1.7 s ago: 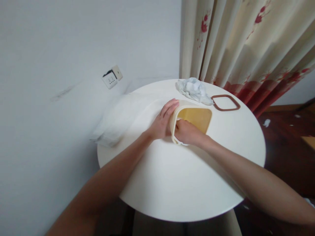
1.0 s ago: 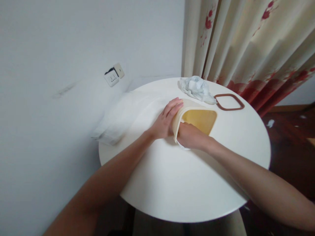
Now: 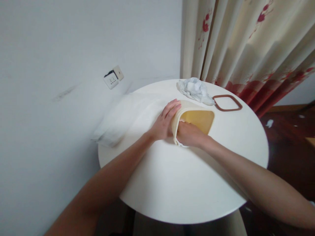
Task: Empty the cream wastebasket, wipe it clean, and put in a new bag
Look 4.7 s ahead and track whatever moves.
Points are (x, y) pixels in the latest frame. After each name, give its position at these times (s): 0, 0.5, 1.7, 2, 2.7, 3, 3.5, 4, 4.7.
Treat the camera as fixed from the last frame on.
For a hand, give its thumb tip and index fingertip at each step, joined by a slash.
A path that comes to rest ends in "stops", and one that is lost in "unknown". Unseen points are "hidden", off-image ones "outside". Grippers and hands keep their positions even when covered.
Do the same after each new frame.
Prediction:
white wet wipe: (181, 144) (182, 137) (180, 147) (182, 144) (182, 144) (186, 150) (186, 150) (183, 144) (186, 147)
right hand: (176, 134)/(175, 132) (173, 120)/(170, 126) (175, 136)/(171, 136) (175, 134)/(170, 130) (177, 134)/(171, 129) (179, 137)/(177, 135) (182, 136)/(181, 135) (178, 131)/(175, 127) (177, 136)/(174, 137)

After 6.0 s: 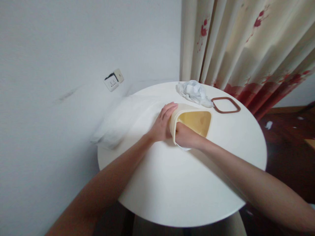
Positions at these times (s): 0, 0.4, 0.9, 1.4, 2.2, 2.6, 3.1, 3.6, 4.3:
white wet wipe: (183, 148) (183, 136) (185, 139) (185, 146) (185, 147) (183, 146) (186, 147) (184, 147) (182, 146)
right hand: (172, 135)/(167, 136) (171, 118)/(165, 120) (173, 120)/(168, 123) (171, 135)/(168, 137) (172, 136)/(169, 137) (170, 135)/(166, 134) (172, 137)/(171, 138) unknown

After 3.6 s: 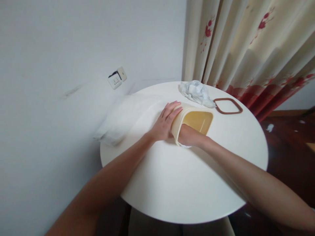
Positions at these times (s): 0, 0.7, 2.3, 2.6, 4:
white wet wipe: (186, 146) (184, 145) hidden (188, 134) hidden

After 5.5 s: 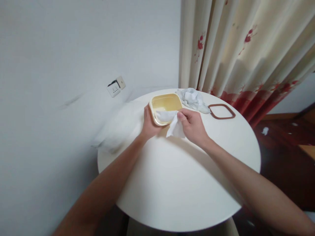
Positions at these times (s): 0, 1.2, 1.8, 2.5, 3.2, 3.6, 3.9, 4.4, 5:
white wet wipe: (172, 123) (191, 124) (204, 116) (221, 125) stops
new translucent white bin bag: (120, 129) (120, 129) (120, 129) (120, 129) (125, 125) (127, 121) (117, 120) (66, 145) (90, 97)
right hand: (178, 113)/(175, 121) (181, 124)/(180, 116) (199, 123)/(198, 118) (197, 111)/(196, 107) (196, 111)/(194, 108) (198, 107)/(195, 103) (193, 99)/(191, 90) (126, 129)/(108, 114) (166, 99)/(161, 97)

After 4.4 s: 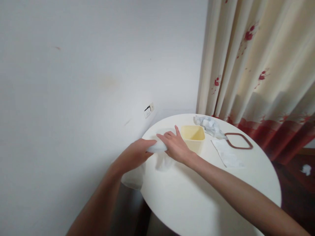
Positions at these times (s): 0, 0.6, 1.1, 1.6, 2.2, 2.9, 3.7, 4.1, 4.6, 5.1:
new translucent white bin bag: (150, 152) (162, 131) (178, 127) (186, 132) (182, 130) (192, 128) (195, 125) (193, 134) (193, 136) (192, 139)
left hand: (152, 151)/(155, 153) (152, 132)/(155, 125) (180, 121)/(181, 121) (196, 127)/(199, 120) (173, 128)/(175, 126) (181, 127)/(179, 128) (176, 126)/(177, 126) (174, 130)/(174, 130) (175, 125)/(175, 126) (182, 130)/(180, 133)
right hand: (166, 146)/(158, 136) (192, 128)/(187, 126) (204, 122)/(198, 121) (207, 130)/(205, 133) (183, 121)/(182, 122) (201, 117)/(204, 123) (211, 121)/(210, 125) (212, 127)/(211, 133) (209, 129)/(208, 128) (203, 129)/(205, 133)

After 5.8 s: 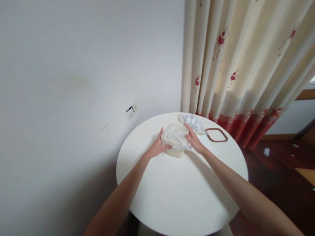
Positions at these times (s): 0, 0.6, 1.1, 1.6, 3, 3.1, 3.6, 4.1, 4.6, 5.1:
new translucent white bin bag: (176, 138) (175, 140) (170, 142) (172, 141) (173, 142) (173, 143) (173, 142) (175, 142) (176, 145) (176, 144)
left hand: (173, 147)/(162, 127) (167, 147)/(167, 139) (165, 154)/(166, 152) (172, 149)/(155, 127) (163, 128)/(168, 124) (162, 129)/(167, 125) (162, 145)/(160, 123) (175, 152)/(161, 126) stops
right hand: (185, 134)/(183, 123) (180, 147)/(181, 128) (179, 147)/(181, 130) (177, 153)/(181, 134) (175, 152)/(189, 128) (175, 152)/(189, 128) (175, 152)/(189, 128) (185, 146)/(191, 125) (173, 147)/(172, 146) (173, 136)/(171, 138)

